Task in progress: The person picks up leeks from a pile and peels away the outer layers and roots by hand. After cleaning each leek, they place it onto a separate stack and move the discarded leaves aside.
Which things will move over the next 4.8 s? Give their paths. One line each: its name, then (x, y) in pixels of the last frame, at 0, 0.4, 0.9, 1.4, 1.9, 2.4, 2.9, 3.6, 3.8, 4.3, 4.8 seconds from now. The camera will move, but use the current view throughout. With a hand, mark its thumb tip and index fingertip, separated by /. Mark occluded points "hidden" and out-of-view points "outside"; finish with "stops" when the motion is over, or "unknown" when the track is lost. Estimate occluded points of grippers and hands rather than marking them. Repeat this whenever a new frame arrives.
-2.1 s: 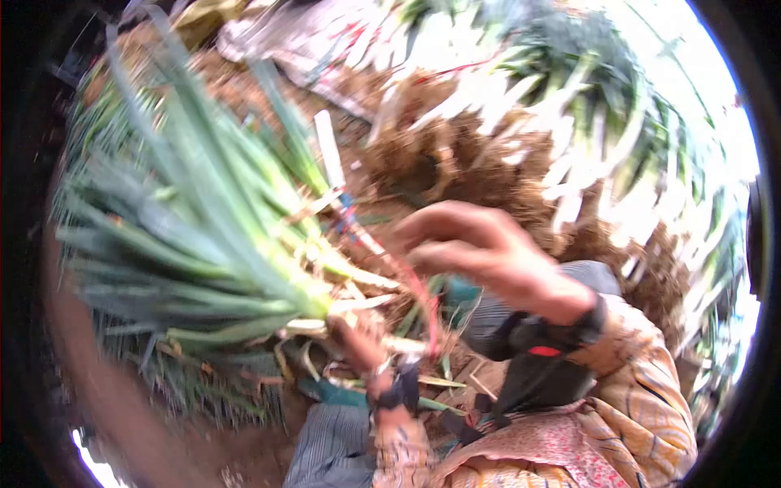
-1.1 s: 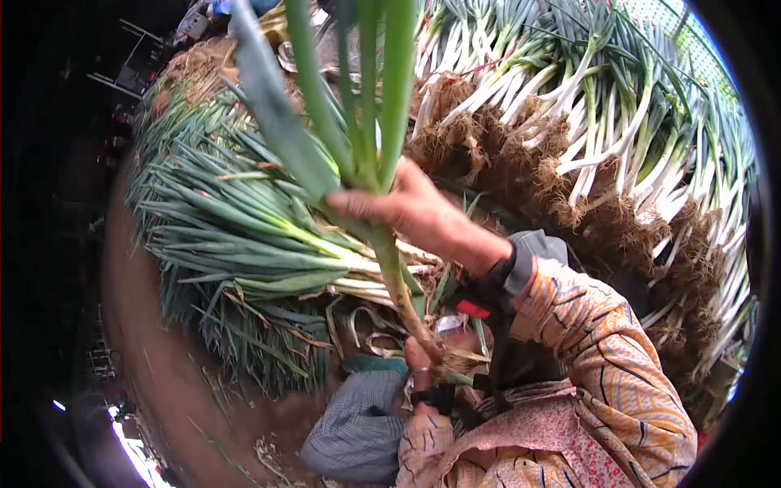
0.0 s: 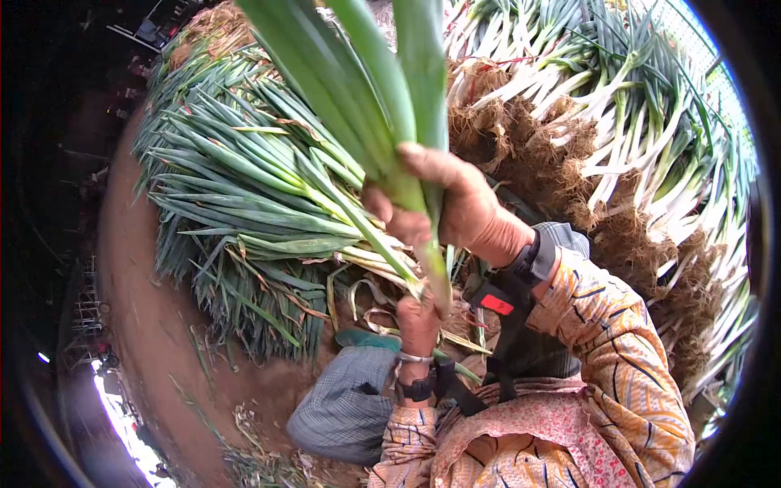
leek: (409, 189) (418, 183) (423, 209) (443, 155) (498, 157) (481, 149) (442, 183) (408, 195) (422, 206) (354, 220) (409, 206)
leek outer skin strip: hidden hidden hidden (394, 315) (364, 446) hidden hidden hidden hidden hidden hidden
left hand: (430, 286)/(443, 294) (417, 280)/(403, 258) (435, 278)/(435, 266) (386, 328)/(409, 318) (297, 465)/(307, 459) (390, 382)/(323, 360) (391, 343)/(388, 324) (442, 324)/(427, 311) (445, 326)/(432, 316) (424, 328)/(418, 321) (374, 318)/(366, 303)
right hand: (410, 138)/(379, 200) (425, 111)/(378, 169) (432, 131)/(364, 154) (454, 96)/(404, 130) (503, 62)/(469, 67) (505, 65)/(471, 79) (458, 86)/(446, 97) (404, 127)/(360, 143) (399, 134)/(374, 152) (341, 225)/(314, 227) (408, 133)/(384, 135)

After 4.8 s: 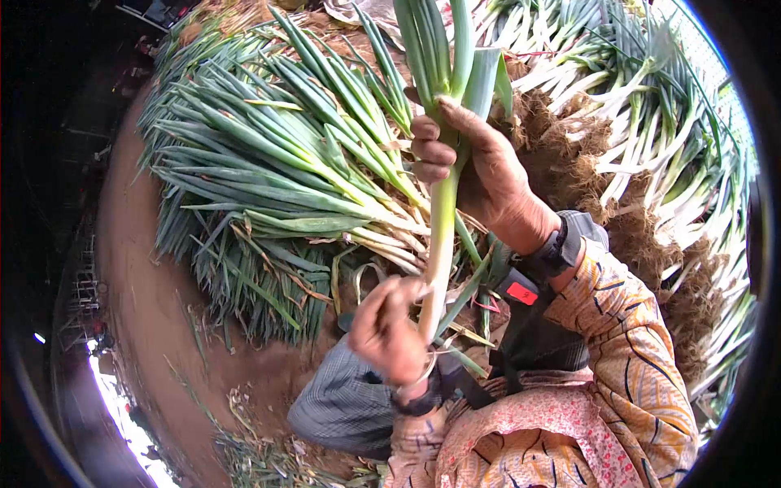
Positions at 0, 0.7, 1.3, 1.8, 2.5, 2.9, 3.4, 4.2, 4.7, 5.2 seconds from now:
leek: (445, 177) (503, 139) (494, 57) (666, 101) hidden hidden hidden hidden hidden hidden
leek: hidden hidden hidden (340, 221) (355, 222) (363, 215) (446, 181) (467, 170) (487, 164) (487, 163)
wilted leek leaf: hidden hidden hidden hidden (303, 234) (313, 240) (348, 209) hidden hidden hidden
left hand: (399, 295)/(390, 279) (334, 381)/(308, 362) (463, 293)/(476, 277) (456, 283)/(435, 258) (375, 226)/(374, 227) (432, 270)/(413, 263) (411, 271)/(414, 267) (466, 233)/(454, 222) (400, 375)/(393, 359) (436, 337)/(380, 299)
right hand: (450, 101)/(423, 103) (532, 62)/(507, 62) (513, 95)/(485, 59) (690, 71)/(683, 60) (460, 106)/(445, 102) (374, 239)/(363, 210) (411, 161)/(402, 163) (439, 119)/(434, 130) (470, 86)/(474, 86) (491, 74)/(488, 78)

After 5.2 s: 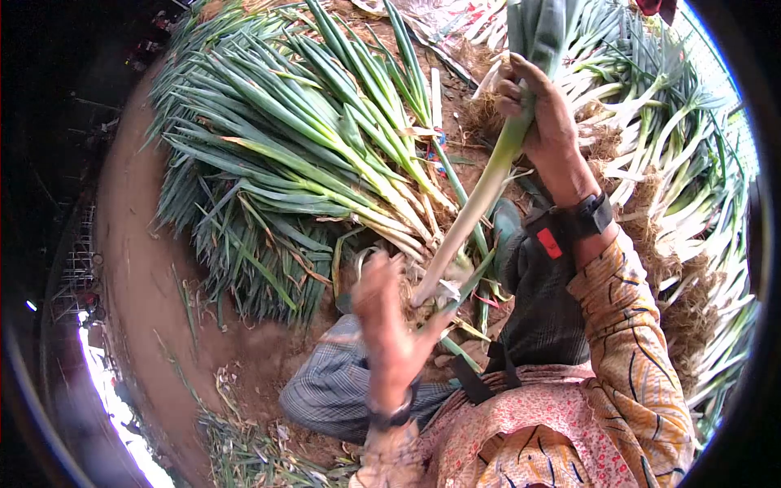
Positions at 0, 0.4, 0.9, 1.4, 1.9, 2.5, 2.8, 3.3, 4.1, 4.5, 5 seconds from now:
leek: (512, 134) (452, 141) (458, 142) (496, 120) (498, 121) (477, 153) (493, 114) (507, 301) (562, 310) (561, 287) (579, 242)
left hand: (447, 309)/(396, 263) (472, 257)/(459, 251) (464, 302)/(441, 266) (411, 344)/(408, 334) (409, 356)/(404, 269) (426, 420)/(418, 412) (405, 393)/(385, 368) (501, 382)/(472, 349) (420, 334)/(395, 312) (506, 387)/(489, 379) (356, 466)/(349, 447)
right hand: (518, 61)/(514, 65) (427, 161)/(408, 135) (480, 87)/(441, 85) (523, 56)/(506, 56) (539, 56)/(513, 58) (493, 77)/(486, 87) (537, 79)/(513, 83) (505, 378)/(498, 325) (555, 426)/(564, 357) (543, 394)/(535, 341) (648, 267)/(635, 265)

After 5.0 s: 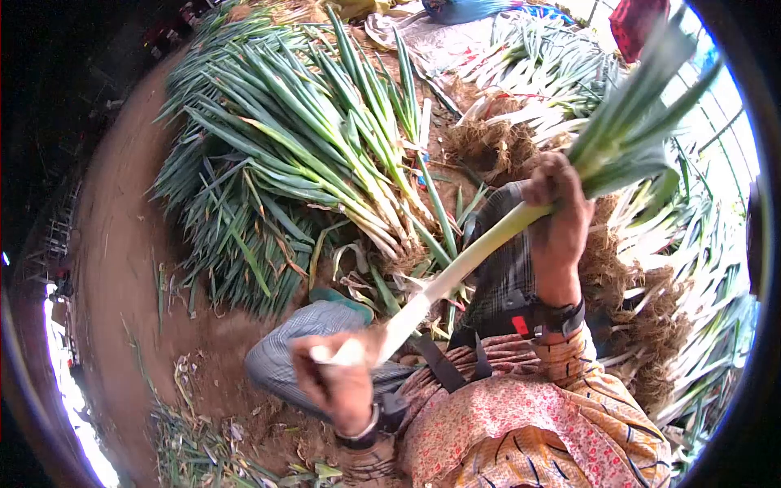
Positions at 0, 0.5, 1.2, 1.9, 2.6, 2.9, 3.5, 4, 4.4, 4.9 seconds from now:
leek: (531, 210) (614, 211) (568, 132) (652, 161) hidden hidden hidden hidden hidden hidden
leek: hidden hidden hidden hidden (379, 142) (354, 147) (357, 108) (385, 101) (428, 66) (459, 122)
leek outer skin strip: (348, 354) (292, 374) hidden hidden hidden hidden hidden hidden hidden hidden
leek outer leaves with sheath: hidden hidden hidden hidden hidden hidden hidden hidden (319, 174) (244, 319)
left hand: (327, 357)/(323, 341) (212, 356)/(222, 342) (474, 307)/(467, 312) (430, 300)/(422, 285) (355, 255)/(355, 247) (377, 196)/(369, 196) (405, 196)/(397, 199) (413, 221)/(393, 210) (361, 193)/(369, 193) (279, 369)/(293, 371)
right hand: (561, 160)/(553, 163) (675, 179)/(669, 184) (652, 140)/(624, 110) (621, 204)/(619, 198) (427, 79)/(413, 75) (414, 97)/(405, 100) (395, 126)/(393, 120) (376, 150)/(366, 122) (416, 101)/(406, 82) (452, 66)/(452, 73)

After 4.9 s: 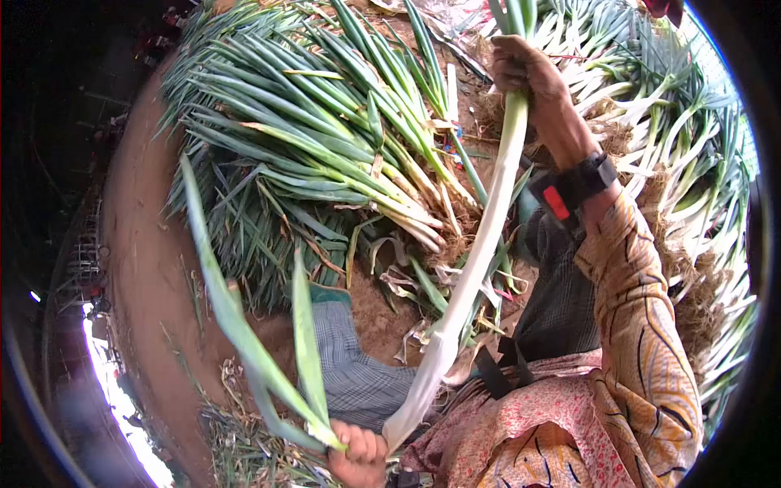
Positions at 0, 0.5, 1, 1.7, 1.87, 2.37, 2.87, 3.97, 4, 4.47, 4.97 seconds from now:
leek: (515, 116) (535, 113) (554, 101) (541, 102) (523, 111) (525, 130) (531, 127) (538, 53) (540, 49) (535, 74) (513, 68)
leek outer leaves with sheath: (287, 390) (362, 329) hidden hidden hidden hidden hidden hidden hidden hidden hidden
green leek leaf: hidden hidden hidden hidden hidden (468, 135) (390, 165) (441, 259) stops
left hand: (333, 437)/(347, 436) (385, 351)/(357, 339) (507, 227)/(493, 201) (478, 209)/(473, 207) (461, 211)/(459, 213) (456, 233)/(460, 217) (426, 256)/(427, 248) (485, 242)/(515, 261) (485, 243)/(515, 274) (442, 308)/(419, 288) (486, 220)/(480, 206)
right hand: (500, 40)/(500, 50) (539, 44)/(529, 48) (573, 46)/(538, 29) (520, 62)/(523, 50) (505, 76)/(497, 61) (537, 62)/(477, 58) (561, 55)/(504, 48) (513, 92)/(472, 56) (512, 91)/(472, 57) (515, 68)/(513, 40) (468, 104)/(477, 62)

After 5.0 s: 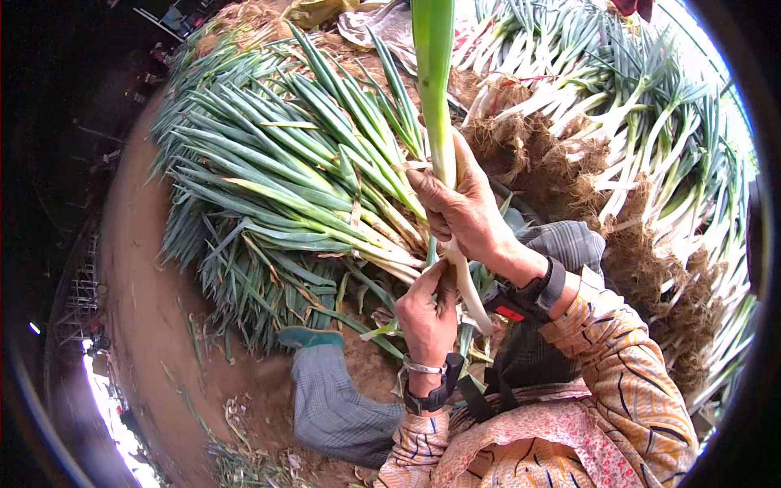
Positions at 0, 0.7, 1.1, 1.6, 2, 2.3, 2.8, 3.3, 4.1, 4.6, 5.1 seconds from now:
leek: (442, 152) (504, 137) (536, 119) (743, 209) hidden hidden hidden hidden hidden hidden hidden
leek: hidden hidden hidden hidden hidden hidden (362, 211) (338, 216) (424, 142) (394, 170) (296, 213)
bunch of thin leeks: hidden hidden hidden hidden hidden (345, 243) (345, 243) (332, 260) (364, 259) (312, 284) (312, 284)
dry-tipped leek leaf: hidden hidden hidden hidden hidden hidden hidden hidden (421, 73) (395, 75) (358, 252)
left hand: (449, 276)/(443, 262) (422, 373)/(404, 358) (500, 354)/(487, 328) (464, 316)/(466, 302) (437, 292)/(442, 295) (399, 250)/(400, 248) (385, 218)/(377, 225) (337, 231)/(351, 223) (458, 315)/(447, 295) (453, 281)/(429, 267) (328, 298)/(325, 278)
right hand: (413, 178)/(426, 125) (488, 119)/(488, 108) (577, 158)/(598, 88) (739, 174)/(731, 164) (669, 143)/(656, 122) (463, 151)/(449, 143) (431, 153)/(429, 151) (415, 178)/(406, 177) (395, 144)/(394, 149) (382, 175)/(384, 183) (416, 298)/(429, 319)

